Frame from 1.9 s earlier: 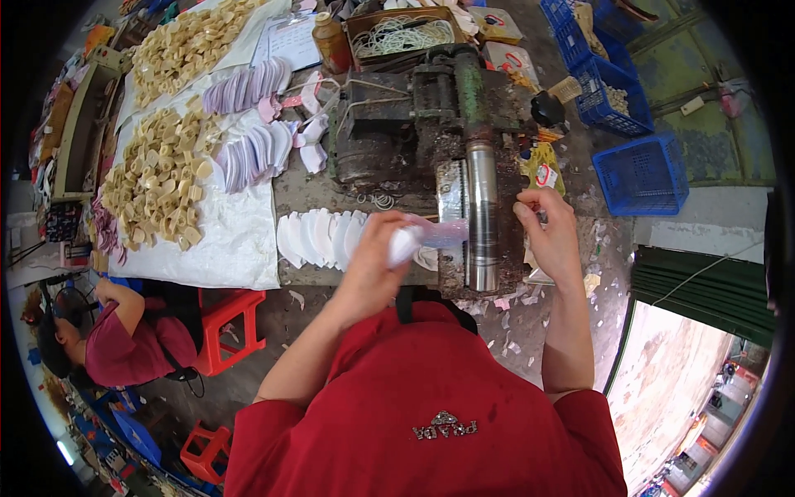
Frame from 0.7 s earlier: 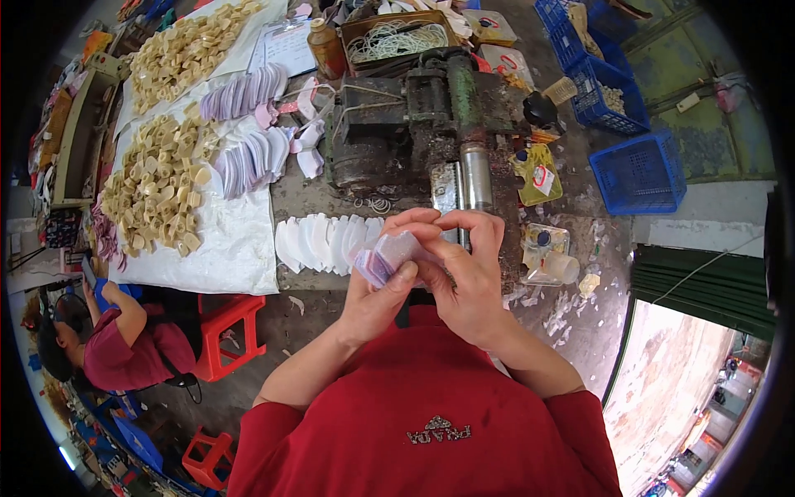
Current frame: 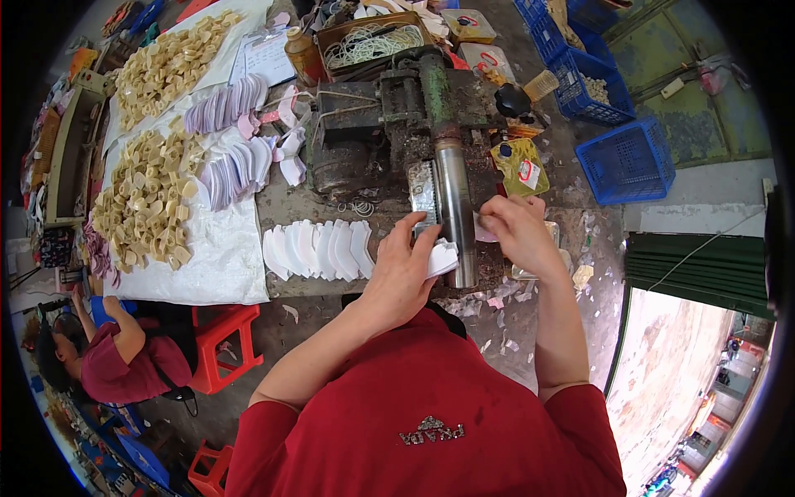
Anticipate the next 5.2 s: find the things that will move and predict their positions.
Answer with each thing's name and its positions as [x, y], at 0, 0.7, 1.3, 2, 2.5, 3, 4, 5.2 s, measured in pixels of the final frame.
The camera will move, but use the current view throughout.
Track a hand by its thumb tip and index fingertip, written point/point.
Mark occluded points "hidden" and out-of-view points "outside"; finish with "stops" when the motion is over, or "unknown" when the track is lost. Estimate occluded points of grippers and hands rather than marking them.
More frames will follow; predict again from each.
stack of curved lilac and white fabric pieces: [441, 258] [329, 268] [373, 249] [393, 250] [324, 270] [366, 244] [305, 252] [381, 238]
left hand: [429, 273]/[438, 226] [328, 280]/[334, 257] [397, 251]/[398, 221] [392, 265]/[401, 231] [311, 283]/[322, 263] [393, 248]/[405, 214] [299, 261]/[304, 238] [403, 236]/[411, 226]
right hand: [490, 219]/[490, 217] [490, 208]/[494, 198] [401, 251]/[410, 244] [495, 205]/[499, 198] [501, 201]/[504, 195] [393, 246]/[399, 232] [493, 203]/[498, 197] [418, 240]/[423, 234]

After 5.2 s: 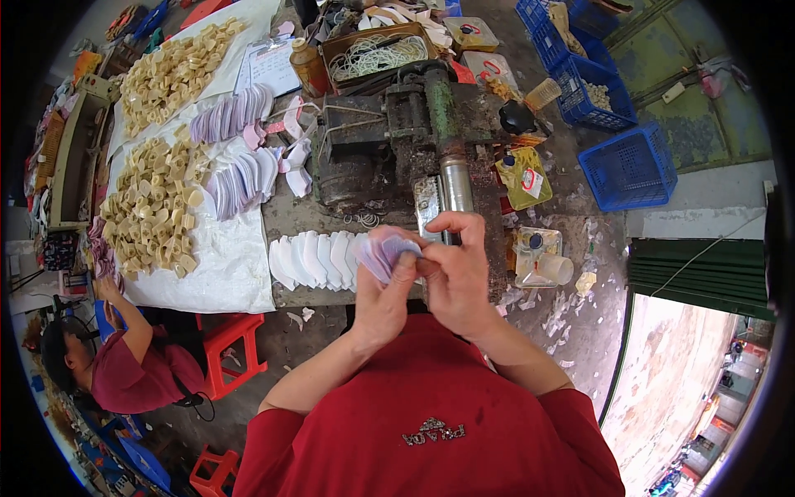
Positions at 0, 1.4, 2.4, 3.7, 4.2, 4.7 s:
stack of curved lilac and white fabric pieces: [384, 255] [329, 261] [359, 260] [357, 238] [401, 263] [292, 283]
curved lilac fabric piece: hidden hidden hidden [490, 210] [431, 251] hidden
left hand: [405, 253]/[413, 243] [342, 264]/[352, 230] [358, 270]/[363, 249] [381, 251]/[380, 230] [396, 278]/[402, 250] [282, 294]/[287, 277]
right hand: [420, 256]/[424, 251] [402, 264]/[404, 248] [501, 220]/[504, 212] [503, 216]/[504, 214] [494, 218]/[498, 212] [500, 207]/[503, 201]

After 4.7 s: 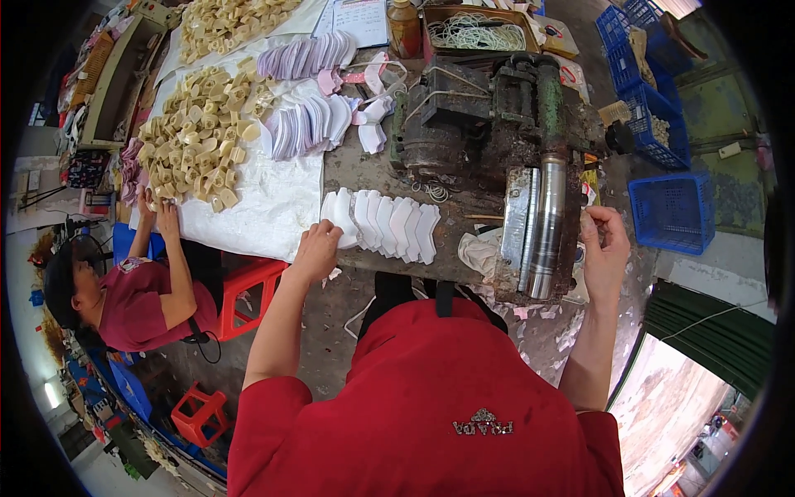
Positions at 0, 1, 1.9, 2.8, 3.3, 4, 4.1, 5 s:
stack of curved lilac and white fabric pieces: [343, 239] [495, 248] [348, 230] [457, 224] [432, 230] [357, 207] [404, 214] [518, 262]
curved pink and lilac fabric piece: hidden hidden hidden [580, 226] [472, 230] hidden hidden hidden
left hand: [330, 247]/[339, 231] [489, 252]/[498, 227] [341, 243]/[346, 227] [465, 233]/[470, 217] [422, 241]/[437, 214] [370, 217]/[376, 210] [413, 213]/[430, 204] [498, 268]/[518, 237]
right hand: [583, 217]/[585, 211] [581, 237]/[581, 237] [579, 217]/[583, 210] [592, 232]/[594, 231] [587, 225]/[592, 222] [539, 236]/[545, 226] [487, 251]/[495, 228] [562, 241]/[563, 237]

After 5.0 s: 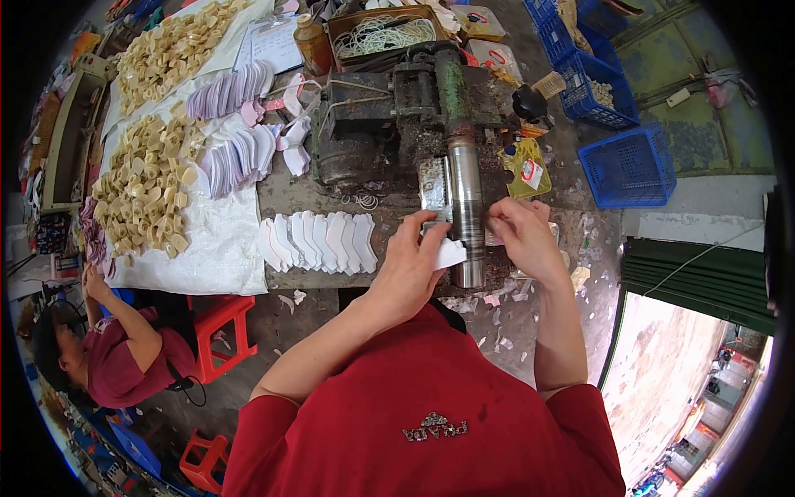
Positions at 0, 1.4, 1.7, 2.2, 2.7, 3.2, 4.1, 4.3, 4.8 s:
stack of curved lilac and white fabric pieces: [450, 253] [396, 238] [400, 231] [345, 228] [336, 236] [397, 233] [323, 227] [342, 264] [374, 242]
curved lilac fabric piece: hidden hidden [510, 207] [380, 218] hidden hidden hidden hidden hidden
curved pink fabric piece: hidden hidden hidden hidden hidden [432, 228] [352, 210] hidden hidden
left hand: [432, 264]/[444, 229] [413, 241]/[419, 217] [400, 244]/[401, 221] [348, 242]/[356, 219] [350, 248]/[357, 234] [414, 238]/[424, 206] [326, 240]/[332, 216] [323, 270]/[335, 255] [387, 238]/[421, 215]
right hand: [496, 222]/[497, 218] [423, 244]/[431, 234] [525, 205]/[526, 204] [502, 209]/[508, 204] [492, 213]/[496, 205] [418, 242]/[423, 229] [504, 209]/[510, 203] [505, 203]/[511, 196] [401, 249]/[402, 229]

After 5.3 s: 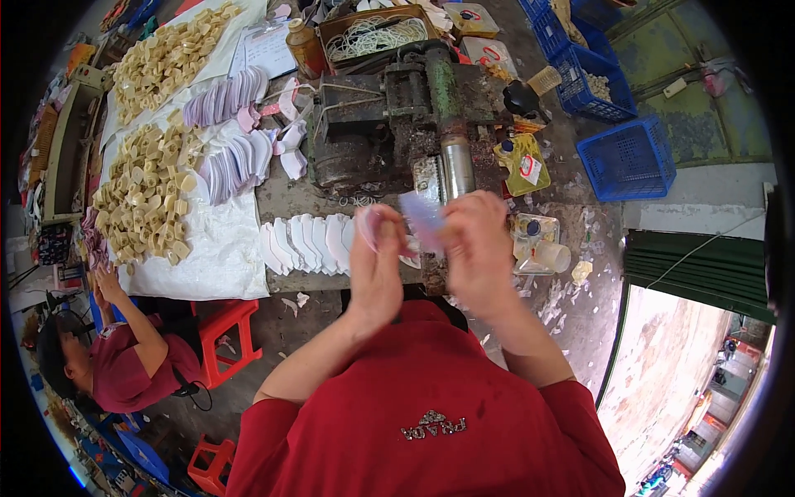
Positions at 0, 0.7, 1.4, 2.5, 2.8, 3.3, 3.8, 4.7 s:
stack of curved lilac and white fabric pieces: [374, 226] [337, 232] [349, 239] [401, 238] [306, 249] [349, 239] [386, 237] hidden
curved lilac fabric piece: [422, 219] [376, 221] hidden hidden hidden hidden hidden hidden
left hand: [387, 230]/[400, 219] [340, 246]/[347, 223] [355, 234]/[390, 212] [401, 250]/[414, 226] [294, 255]/[301, 236] [350, 235]/[381, 213] [399, 240]/[398, 211] [294, 276]/[303, 266]
right hand: [443, 231]/[450, 222] [504, 201]/[509, 192] [389, 254]/[387, 232] [497, 202]/[503, 196] [500, 199]/[504, 194] [399, 249]/[400, 231] [518, 203]/[516, 202] [500, 198]/[505, 193]

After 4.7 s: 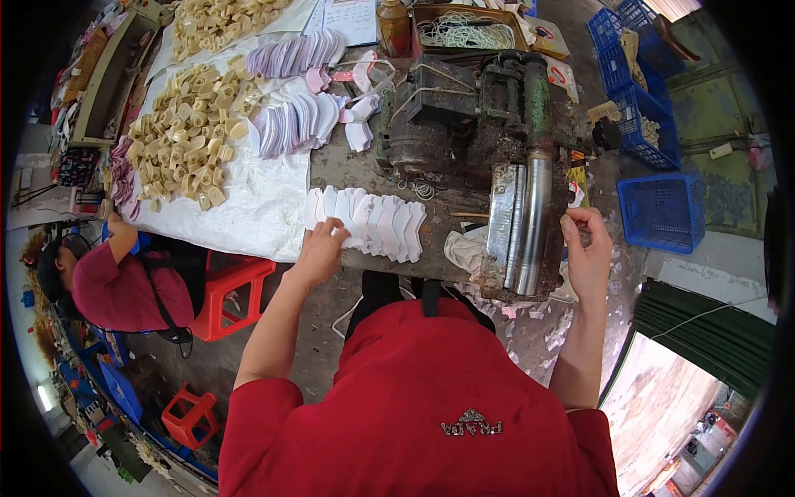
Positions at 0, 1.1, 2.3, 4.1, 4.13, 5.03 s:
left hand: [335, 248]/[346, 240] [475, 222]/[469, 213] [268, 138]/[254, 139] [284, 154]/[268, 128] [282, 153]/[268, 128] [276, 156]/[264, 125]
right hand: [563, 220]/[567, 217] [567, 222]/[570, 214] [586, 242]/[589, 240] [593, 252]/[597, 250] stops

